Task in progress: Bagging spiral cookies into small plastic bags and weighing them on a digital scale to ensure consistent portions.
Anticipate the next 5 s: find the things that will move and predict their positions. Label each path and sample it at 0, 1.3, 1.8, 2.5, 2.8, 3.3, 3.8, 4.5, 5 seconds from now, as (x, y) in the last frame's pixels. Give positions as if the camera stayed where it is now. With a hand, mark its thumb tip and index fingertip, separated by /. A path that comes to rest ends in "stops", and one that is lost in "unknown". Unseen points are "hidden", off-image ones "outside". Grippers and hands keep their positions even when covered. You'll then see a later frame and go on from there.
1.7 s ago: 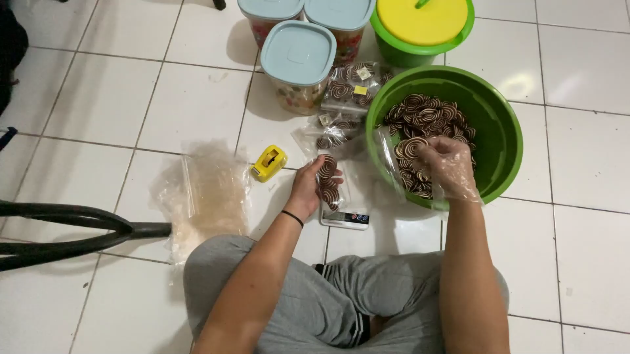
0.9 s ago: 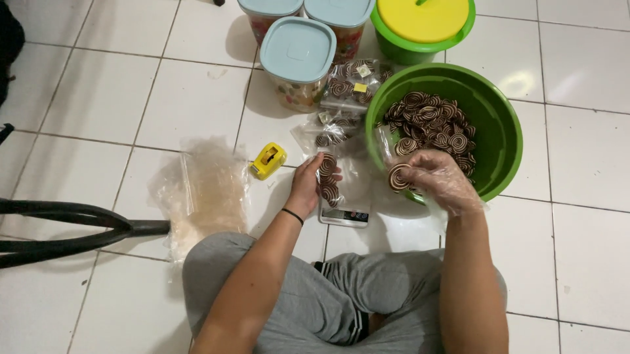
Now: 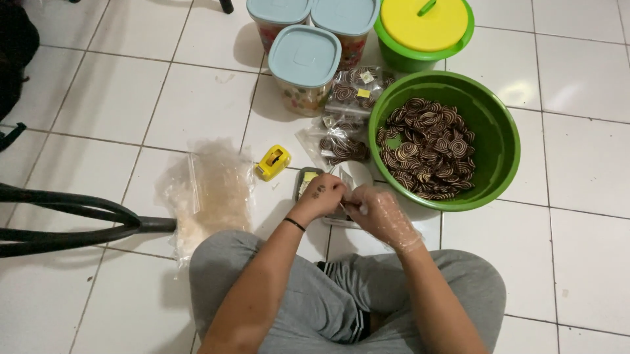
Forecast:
clear plastic bag of spiral cookies: (345, 205) (360, 193) (346, 204) (370, 196) (360, 186) (350, 182) (358, 175) (344, 178) (342, 179)
left hand: (340, 184)/(340, 200) (353, 171)/(344, 199) (354, 170)/(350, 195) (354, 208)/(360, 163) (348, 179)/(346, 183) (341, 164)/(340, 171) (343, 144)/(337, 131) (332, 174)/(328, 171) (330, 176)/(325, 176)
right hand: (348, 214)/(350, 206) (387, 187)/(394, 186) (356, 191)/(356, 181) (388, 191)/(389, 190) (412, 166)/(417, 151) (395, 170)/(396, 159) (377, 191)/(375, 188) (361, 203)/(364, 180) (353, 189)/(359, 184)

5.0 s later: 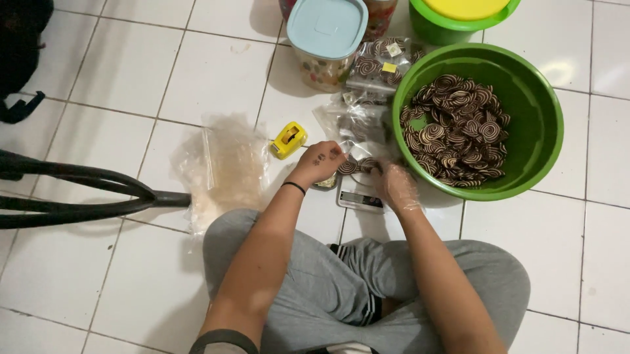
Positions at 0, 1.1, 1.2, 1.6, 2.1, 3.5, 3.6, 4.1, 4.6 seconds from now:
clear plastic bag of spiral cookies: (358, 160) (339, 144) (334, 143) (279, 124) (276, 124) (288, 118) (289, 118) (333, 146) (365, 176)
left hand: (346, 157)/(340, 156) (315, 119)/(327, 127) (311, 121)/(320, 127) (241, 104)/(263, 114) (241, 106)/(261, 113) (253, 97)/(277, 110) (255, 96)/(278, 109) (311, 120)/(320, 136) (361, 155)/(356, 169)
right hand: (369, 171)/(375, 166) (338, 171)/(337, 175) (331, 174)/(331, 181) (354, 161)/(354, 161) (334, 172)/(337, 167) (339, 158)/(342, 157) (344, 156)/(347, 154) (372, 152)/(366, 152) (364, 191)/(379, 192)

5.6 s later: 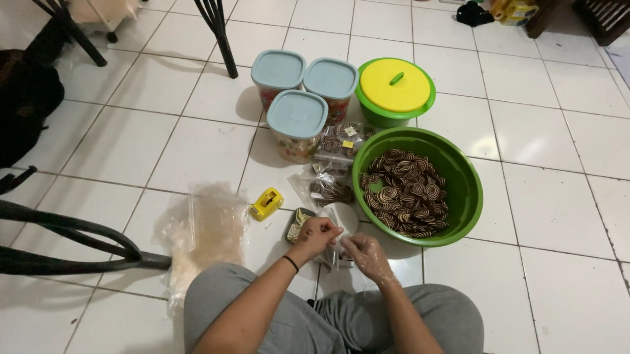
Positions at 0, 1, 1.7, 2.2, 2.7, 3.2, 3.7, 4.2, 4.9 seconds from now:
clear plastic bag of spiral cookies: (335, 250) (334, 241) (330, 242) (338, 246) (336, 226) (324, 224) (322, 224) (324, 223) (317, 222)
small yellowish sachet: hidden hidden (348, 235) (348, 229) (347, 223) (343, 224) hidden hidden hidden
left hand: (339, 230)/(337, 235) (331, 230)/(326, 239) (339, 227)/(339, 242) (345, 230)/(334, 247) (308, 198)/(302, 204) (330, 202)/(331, 213) (334, 204)/(336, 214) (340, 209)/(340, 212) (322, 201)/(323, 223)
right hand: (342, 239)/(342, 248) (361, 234)/(351, 234) (345, 241)/(350, 239) (352, 243)/(354, 239) (354, 222)/(354, 219) (349, 227)/(350, 227) (347, 220)/(349, 226) (339, 228)/(339, 225) (368, 219)/(365, 207)

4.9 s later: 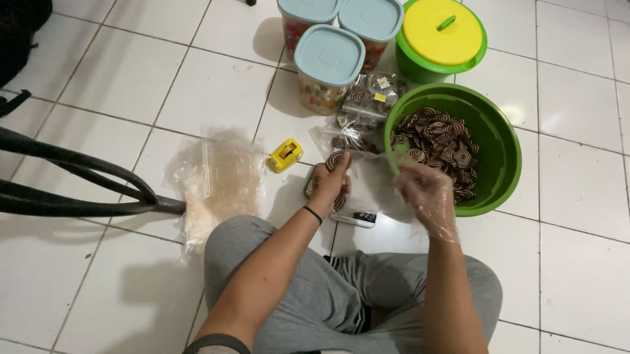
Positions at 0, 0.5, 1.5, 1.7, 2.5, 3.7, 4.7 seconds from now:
clear plastic bag of spiral cookies: (354, 181) (369, 180) (390, 260) (390, 260) (378, 194) stops
small yellowish sachet: hidden (348, 181) hidden hidden hidden (364, 218) (368, 214)
left hand: (347, 155)/(345, 179) (343, 149)/(349, 164) (404, 234)/(384, 219) (401, 233)/(383, 240) (341, 152)/(346, 176) (357, 173)/(360, 188) (351, 170)/(347, 182)
right hand: (399, 180)/(398, 166) (395, 178)/(392, 176) (438, 175)/(409, 150) (416, 168)/(402, 153) (419, 228)/(382, 161) (402, 180)/(398, 178) (407, 177)/(401, 177)

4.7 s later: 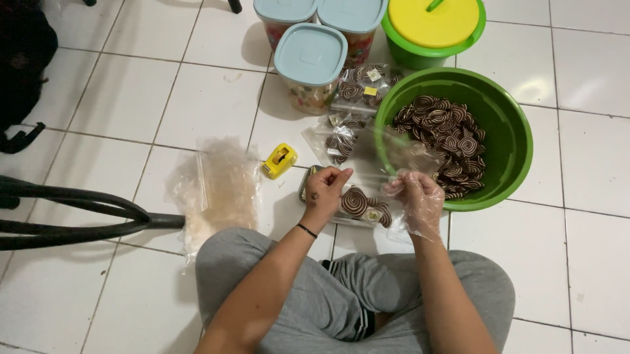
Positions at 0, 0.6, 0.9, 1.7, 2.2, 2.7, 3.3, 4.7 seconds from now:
clear plastic bag of spiral cookies: (370, 193) (371, 195) (363, 194) (367, 201) (366, 207) (372, 211) (377, 207) (370, 211)
left hand: (350, 170)/(347, 183) (352, 169)/(360, 174) (344, 164)/(354, 168) (353, 175)/(357, 173) (346, 182)/(352, 182) (347, 182)/(353, 173) (350, 197)/(361, 171) (365, 199)/(358, 171)
right hand: (411, 172)/(405, 173) (384, 192)/(388, 179) (376, 205)/(379, 200) (388, 188)/(389, 185) (402, 193)/(394, 186) (388, 198)/(392, 184) (398, 190)/(404, 185) (378, 200)/(381, 197)

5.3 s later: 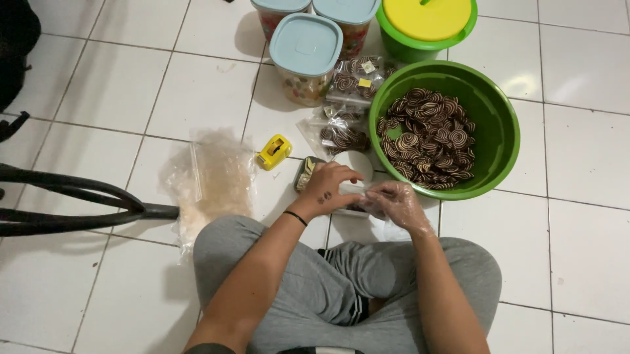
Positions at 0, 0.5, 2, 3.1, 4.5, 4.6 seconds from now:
left hand: (361, 197)/(362, 181) (347, 176)/(350, 172) (344, 175)/(346, 165) (341, 170)/(347, 164) (347, 178)/(352, 177) (345, 176)/(349, 172)
right hand: (363, 199)/(366, 196) (378, 189)/(380, 186) (388, 185)/(391, 178) (392, 179)/(391, 176) (373, 187)/(375, 183) (379, 183)/(381, 179)

